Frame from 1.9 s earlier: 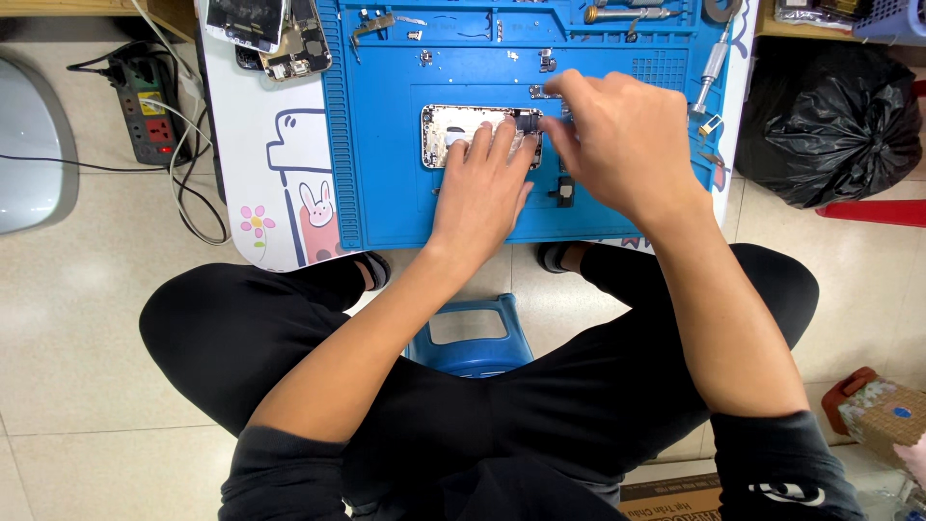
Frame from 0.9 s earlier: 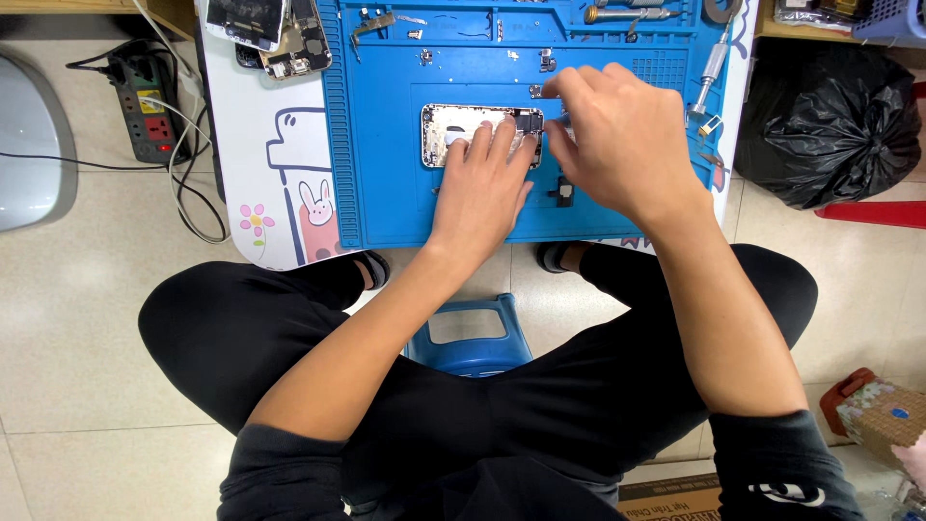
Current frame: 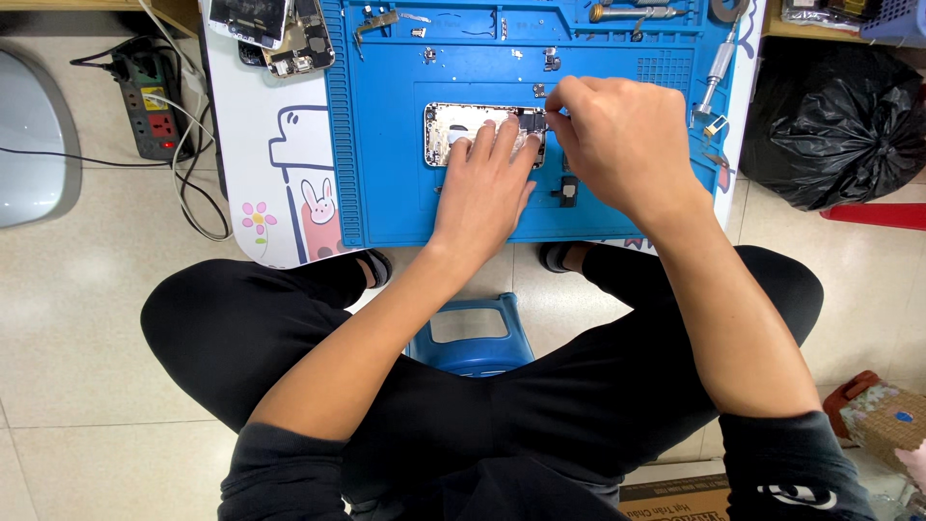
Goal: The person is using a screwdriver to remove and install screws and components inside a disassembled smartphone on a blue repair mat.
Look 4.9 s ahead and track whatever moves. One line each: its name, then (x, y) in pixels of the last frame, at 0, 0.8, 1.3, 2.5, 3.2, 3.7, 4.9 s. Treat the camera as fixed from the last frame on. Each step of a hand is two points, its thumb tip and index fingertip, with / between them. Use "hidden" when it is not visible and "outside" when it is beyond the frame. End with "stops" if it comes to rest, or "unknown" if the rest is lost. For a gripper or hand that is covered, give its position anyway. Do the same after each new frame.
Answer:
light blue metal precision screwdriver: hidden hidden (567, 117) (651, 111) (668, 105) (658, 111) (648, 134)
left hand: (532, 181)/(530, 136) (531, 181)/(531, 137) (532, 183)/(529, 138) (507, 176)/(519, 140) (491, 198)/(485, 211) (485, 197)/(489, 206) (539, 128)/(561, 133)
right hand: (556, 106)/(564, 111) (558, 114)/(567, 119) (558, 113)/(566, 107) (629, 103)/(643, 98) (640, 95)/(632, 95) (624, 102)/(617, 102) (601, 130)/(611, 120)

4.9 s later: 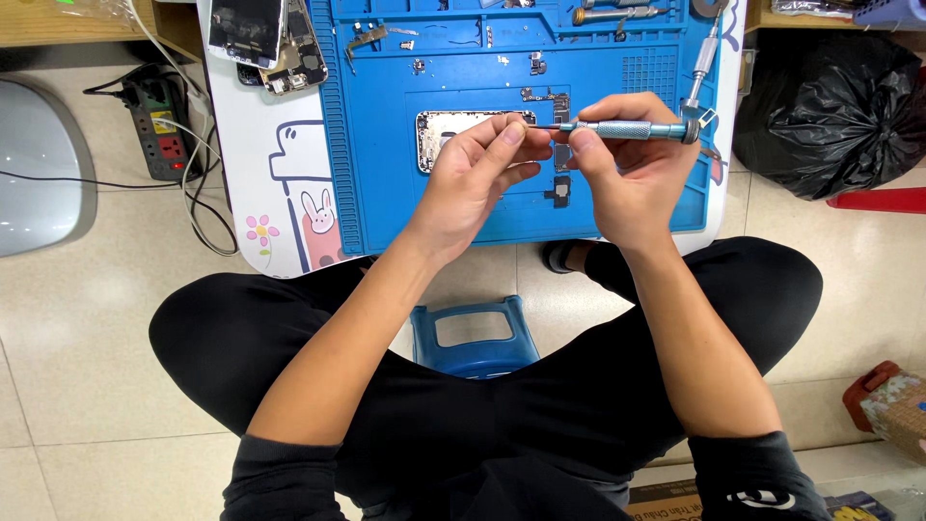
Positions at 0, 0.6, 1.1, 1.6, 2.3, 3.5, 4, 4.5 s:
light blue metal precision screwdriver: (622, 130) (617, 134) (615, 132) (628, 123) (588, 123) (568, 129) (565, 131) (557, 124)
left hand: (518, 130)/(540, 134) (519, 130)/(537, 129) (520, 131)/(536, 127) (516, 130)/(532, 123) (512, 177)/(507, 157) (509, 173)/(509, 157) (497, 174)/(511, 157) (492, 178)/(510, 155)
right hand: (577, 129)/(586, 118) (571, 131)/(580, 120) (570, 130)/(581, 120) (580, 115)/(589, 110) (555, 122)/(560, 131) (537, 132)/(545, 135) (535, 135)/(541, 138) (533, 138)/(556, 114)

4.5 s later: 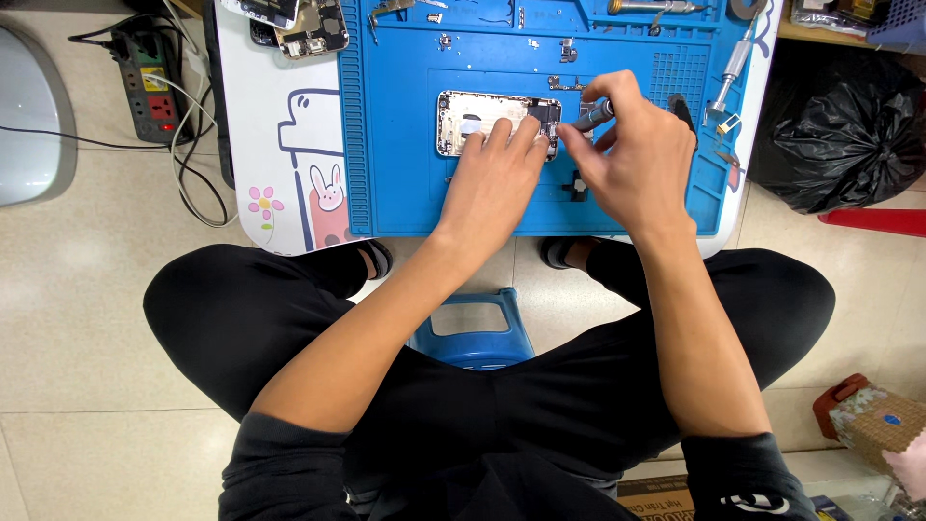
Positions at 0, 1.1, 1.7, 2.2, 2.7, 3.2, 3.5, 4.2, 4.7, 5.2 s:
left hand: (512, 167)/(533, 144) (513, 171)/(533, 144) (518, 168)/(536, 141) (525, 167)/(530, 152) (516, 165)/(531, 155) (517, 166)/(529, 154) (521, 167)/(528, 155) (521, 168)/(529, 153) (534, 180)/(531, 147) (530, 185)/(533, 139)
right hand: (563, 129)/(591, 105) (575, 111)/(573, 89) (572, 114)/(578, 105) (580, 120)/(578, 111) (564, 124)/(574, 107) (572, 123)/(581, 110) (578, 125)/(577, 114) (581, 127)/(575, 113) (565, 130)/(589, 128) (571, 130)/(594, 142)

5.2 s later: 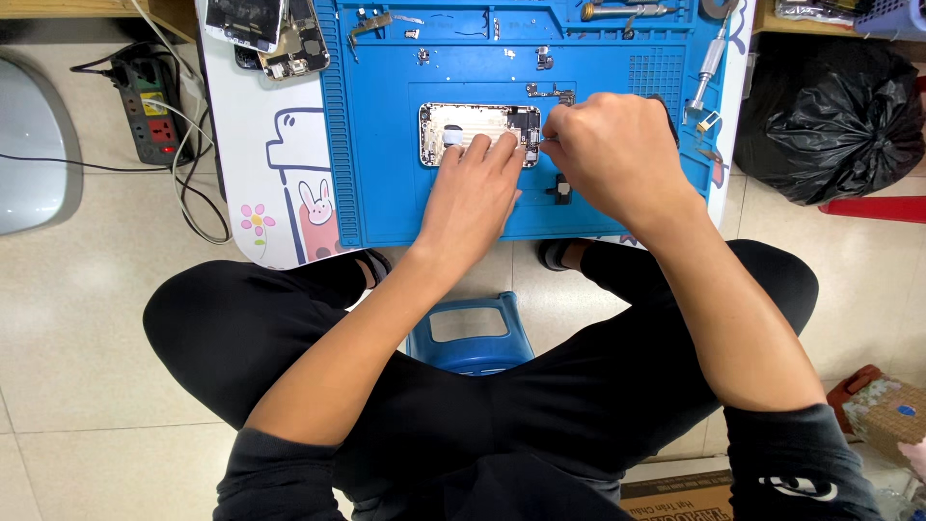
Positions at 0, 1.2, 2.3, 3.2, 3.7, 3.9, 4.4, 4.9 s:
light blue metal precision screwdriver: hidden (608, 126) (643, 100) (628, 109) (627, 111) (626, 111) (623, 112) (617, 116)
left hand: (516, 191)/(517, 146) (505, 188)/(514, 166) (493, 180)/(480, 191) (479, 184)/(491, 191) (483, 178)/(491, 187) (484, 174)/(491, 188) (486, 175)/(495, 190) (487, 176)/(495, 195)
right hand: (553, 136)/(576, 147) (592, 125)/(587, 121) (616, 87)/(623, 91) (599, 97)/(604, 102) (597, 100)/(601, 104) (597, 99)/(601, 103) (593, 101)/(598, 105) (589, 106)/(590, 109)

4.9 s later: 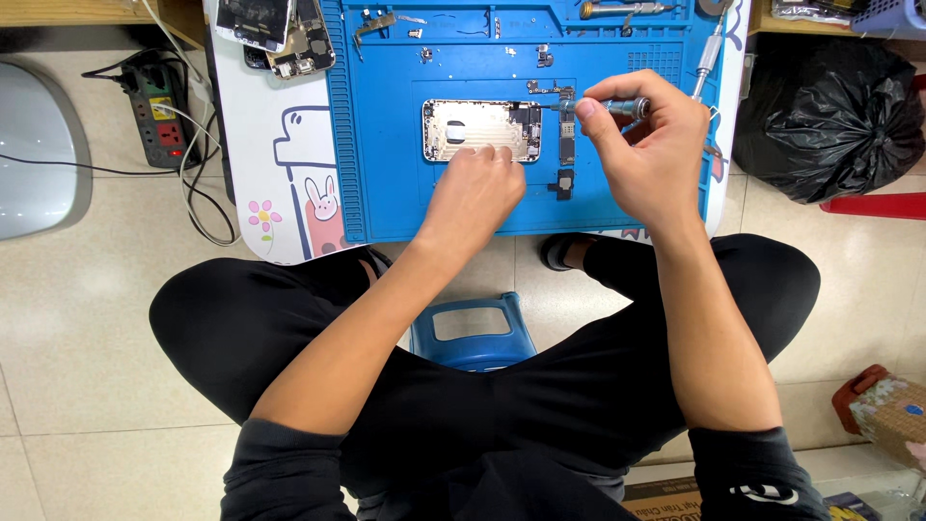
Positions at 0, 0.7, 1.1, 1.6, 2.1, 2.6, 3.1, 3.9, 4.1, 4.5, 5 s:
light blue metal precision screwdriver: (611, 107) (607, 107) (611, 103) (578, 143) (574, 143) (571, 119) (557, 123) (556, 128) (567, 116) (604, 85) (573, 102)
left hand: (485, 172)/(493, 191) (481, 183)/(495, 194) (497, 184)/(510, 182) (531, 133)/(533, 117) (534, 137)/(528, 118) (501, 148)/(501, 125) (491, 157)/(512, 143) (495, 155)/(523, 131) stops
right hand: (583, 98)/(584, 101) (582, 95)/(585, 102) (612, 80)/(609, 97) (530, 149)/(540, 126) (534, 145)/(529, 125) (535, 130)/(540, 116) (532, 141)/(534, 131) (537, 143)/(535, 131) (551, 120)/(545, 110) (589, 68)/(574, 95) (554, 92)/(556, 104)

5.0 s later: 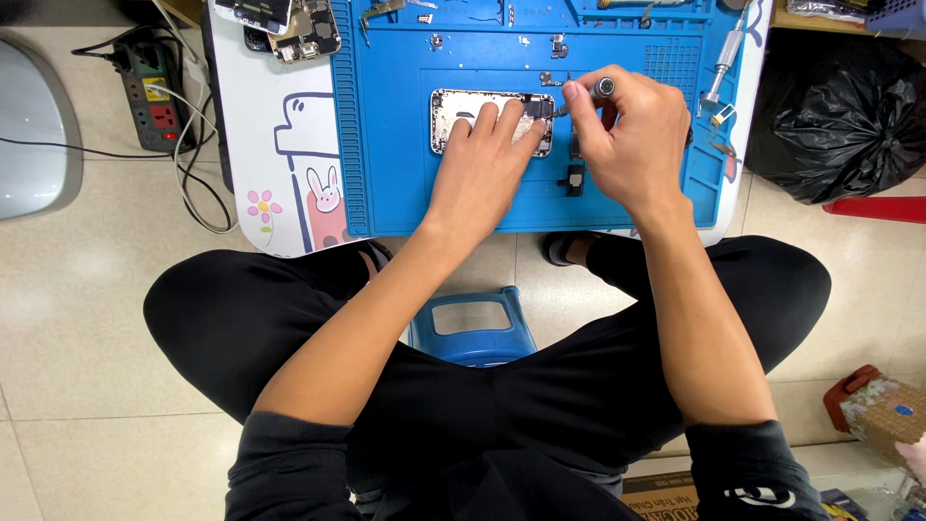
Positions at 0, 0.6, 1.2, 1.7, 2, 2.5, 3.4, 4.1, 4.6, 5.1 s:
light blue metal precision screwdriver: (590, 94) (587, 97) (587, 97) (593, 94) (594, 94) (591, 95) (595, 92) (590, 94) (593, 92) (610, 84)
right hand: (572, 83)/(573, 96) (565, 86)/(568, 96) (564, 86)/(571, 99) (568, 81)/(575, 97) (568, 81)/(576, 98) (566, 83)/(574, 97) (573, 77)/(576, 94) (568, 82)/(574, 99) (571, 79)/(575, 98) (593, 66)/(591, 90)

